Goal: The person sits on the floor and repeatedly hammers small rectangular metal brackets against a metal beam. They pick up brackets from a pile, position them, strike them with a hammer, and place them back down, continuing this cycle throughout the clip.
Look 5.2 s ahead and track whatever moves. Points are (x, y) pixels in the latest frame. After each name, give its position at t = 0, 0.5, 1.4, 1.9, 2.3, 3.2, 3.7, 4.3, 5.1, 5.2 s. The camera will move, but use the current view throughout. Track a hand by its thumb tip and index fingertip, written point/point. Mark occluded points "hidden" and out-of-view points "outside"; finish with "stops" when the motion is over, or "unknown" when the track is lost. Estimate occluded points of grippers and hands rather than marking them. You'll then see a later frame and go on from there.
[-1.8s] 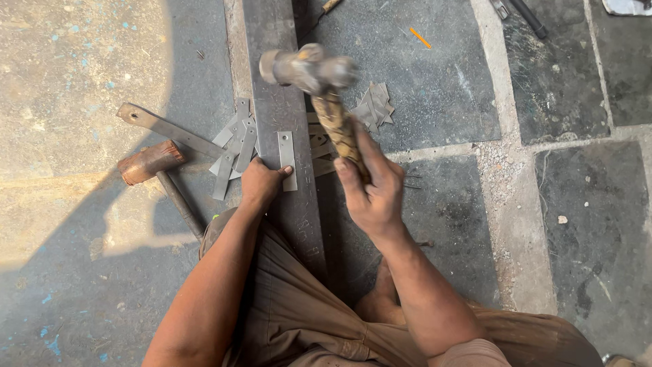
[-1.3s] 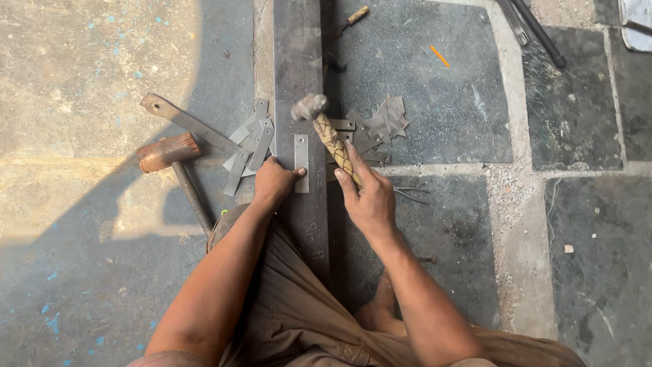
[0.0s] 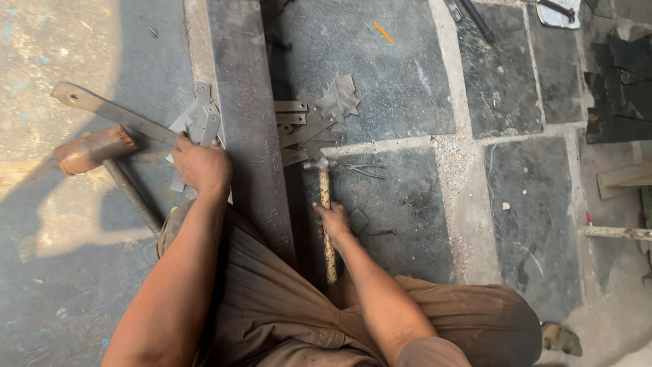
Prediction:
ball-peen hammer with patterned handle: (326, 209) (321, 238) (321, 238) (321, 212) (351, 109) (290, 156) (292, 151) (309, 156) (316, 227) (316, 227)
small flat metal bracket with hole: (309, 131) (309, 131) (266, 142) (256, 148) (255, 151) (253, 153) (254, 152) (244, 143) (185, 145) (185, 145)
left hand: (222, 143)/(189, 137) (271, 163)/(209, 132) (261, 138)/(213, 127) (264, 151)/(230, 139) (259, 157)/(232, 144) (260, 156)/(235, 143) (260, 156)/(234, 144) (252, 150)/(230, 148) (264, 158)/(200, 138) (265, 158)/(201, 138)
right hand: (313, 200)/(320, 205) (301, 144)/(310, 124) (287, 145)/(288, 149) (307, 203)/(311, 209) (341, 147)/(357, 115) (289, 162)/(296, 132) (289, 165)/(297, 131) (300, 172)/(317, 155) (312, 162)/(320, 154) (309, 153)/(315, 140)

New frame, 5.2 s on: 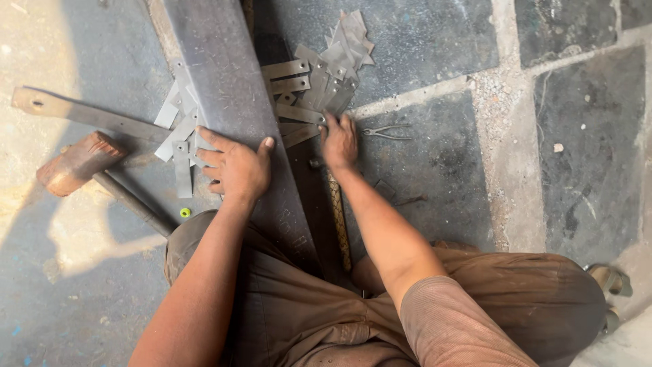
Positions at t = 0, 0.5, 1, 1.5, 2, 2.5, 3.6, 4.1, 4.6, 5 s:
ball-peen hammer with patterned handle: (337, 211) (337, 211) (337, 211) (343, 203) (346, 182) (305, 170) (329, 190) (304, 168) (306, 173) (345, 209)
small flat metal bracket with hole: (301, 114) (309, 126) (319, 142) (245, 141) (256, 142) (263, 146) (264, 144) (263, 143) (262, 142) (193, 123)
left hand: (268, 142)/(189, 131) (272, 133)/(200, 126) (307, 155)/(298, 135) (256, 144)/(231, 128) (258, 146)/(198, 134) (269, 156)/(240, 155) (269, 157)/(240, 154) (269, 155)/(241, 153) (270, 154)/(245, 153) (211, 132)/(195, 132)
right hand: (319, 122)/(324, 104) (325, 110)/(331, 104) (337, 146)/(347, 127) (334, 227)/(344, 217) (332, 168)/(337, 181) (301, 181)/(307, 144) (318, 189)/(329, 155) (308, 182)/(317, 146) (305, 176)/(314, 143) (336, 215)/(344, 203)

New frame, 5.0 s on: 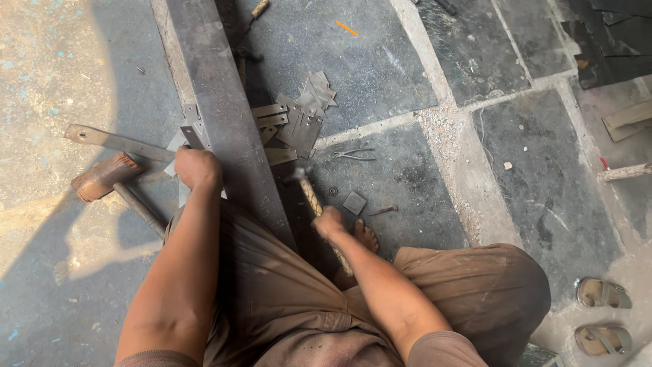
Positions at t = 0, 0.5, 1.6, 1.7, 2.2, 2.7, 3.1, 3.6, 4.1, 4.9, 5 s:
ball-peen hammer with patterned handle: (318, 212) (311, 226) (311, 226) (311, 226) (311, 226) (311, 226) (309, 220) (290, 79) (262, 92) (277, 116) (263, 140)
small flat metal bracket with hole: (194, 143) (189, 169) stops
small flat metal bracket with hole: hidden (269, 119) (301, 127) (311, 140) (298, 162) (234, 151) (243, 155) (247, 160) stops
left hand: (206, 144)/(194, 146) (240, 137)/(196, 145) (241, 131)/(203, 147) (239, 128)/(198, 142) (280, 150)/(284, 154) (235, 155)/(218, 147) (244, 165)/(226, 164) (255, 162)/(223, 156) stops
right hand: (311, 219)/(319, 212) (305, 197)/(317, 196) (308, 135)/(312, 129) (321, 136)/(312, 131) (305, 155)/(301, 141) (311, 238)/(314, 238) (302, 230)/(313, 223) (304, 121)/(311, 93) (281, 128)/(287, 98) (286, 143)/(288, 119) (283, 168)/(277, 137)

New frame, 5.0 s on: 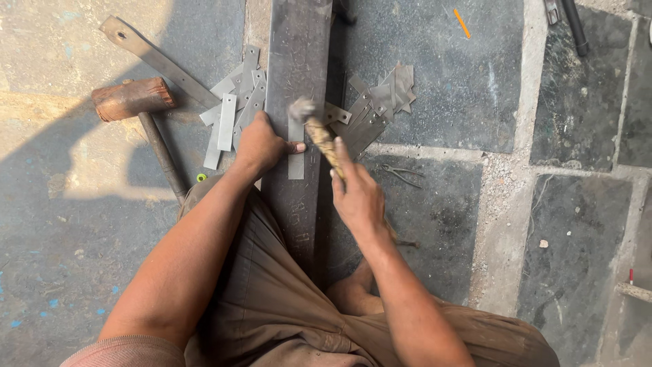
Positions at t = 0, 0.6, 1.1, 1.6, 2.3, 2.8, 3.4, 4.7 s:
ball-peen hammer with patterned handle: (329, 150) (336, 149) (341, 226) (337, 244) stops
small flat metal bracket with hole: (295, 146) (297, 143) (234, 96) (218, 138) stops
small flat metal bracket with hole: (337, 114) (337, 114) (337, 114) (337, 114) (406, 140) (472, 244) (334, 158) (301, 137)
left hand: (303, 150)/(269, 129) (303, 148)/(269, 124) (266, 114)/(230, 95) (309, 130)/(256, 93) (311, 121)/(259, 82) unknown
right hand: (332, 176)/(341, 140) (334, 176)/(348, 142) (329, 220)/(335, 219) (347, 158)/(358, 156) (410, 135)/(420, 130) (469, 216)/(478, 210) (455, 226)/(493, 179) (539, 207)/(585, 162)

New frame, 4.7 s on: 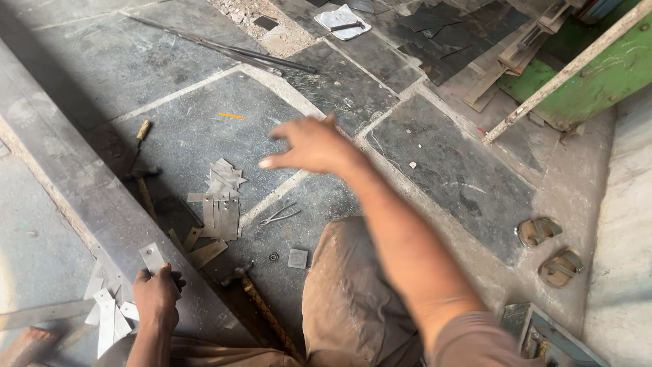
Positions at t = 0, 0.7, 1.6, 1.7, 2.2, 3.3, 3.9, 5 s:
small flat metal bracket with hole: (156, 262) (141, 263) (144, 271) (144, 270) hidden (154, 271) (151, 269) (160, 259)
left hand: (167, 263)/(168, 268) (152, 260)/(153, 268) (131, 254)/(139, 263) (130, 254)/(138, 261) (135, 259)/(141, 243) (148, 262)/(132, 261) (151, 270)/(136, 257) (180, 267)/(145, 263)
right hand: (263, 164)/(270, 128) (303, 224)/(255, 146) (249, 181)/(263, 161) (250, 184)/(265, 164) (263, 194)/(262, 171) (286, 146)/(300, 122) (283, 221)/(280, 196) (308, 165)/(329, 129)

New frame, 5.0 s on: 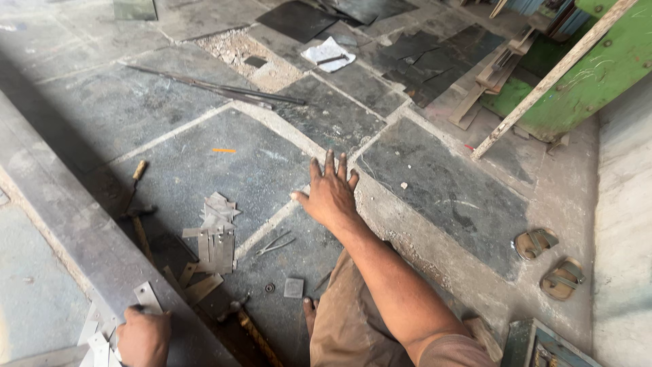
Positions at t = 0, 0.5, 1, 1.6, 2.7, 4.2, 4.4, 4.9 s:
ball-peen hammer with patterned handle: (257, 338) (257, 338) (257, 338) (257, 341) (158, 228) (197, 293) (245, 307) (259, 335)
small flat metal bracket with hole: (151, 303) (153, 305) (156, 309) (161, 312) (163, 311) (160, 311) (87, 337) outside
left hand: (172, 309)/(135, 308) (165, 314)/(125, 318) (158, 314)/(112, 325) (172, 322)/(133, 333) (165, 314)/(138, 331) (162, 315)/(139, 327) (125, 325)/(86, 341) (186, 312)/(98, 329)
right hand: (296, 196)/(315, 159) (242, 326)/(292, 296) (235, 292)/(253, 274) (256, 340)/(257, 329) (175, 268)/(172, 242) (208, 306)/(207, 283) (238, 318)/(245, 309) (221, 294)/(222, 283)

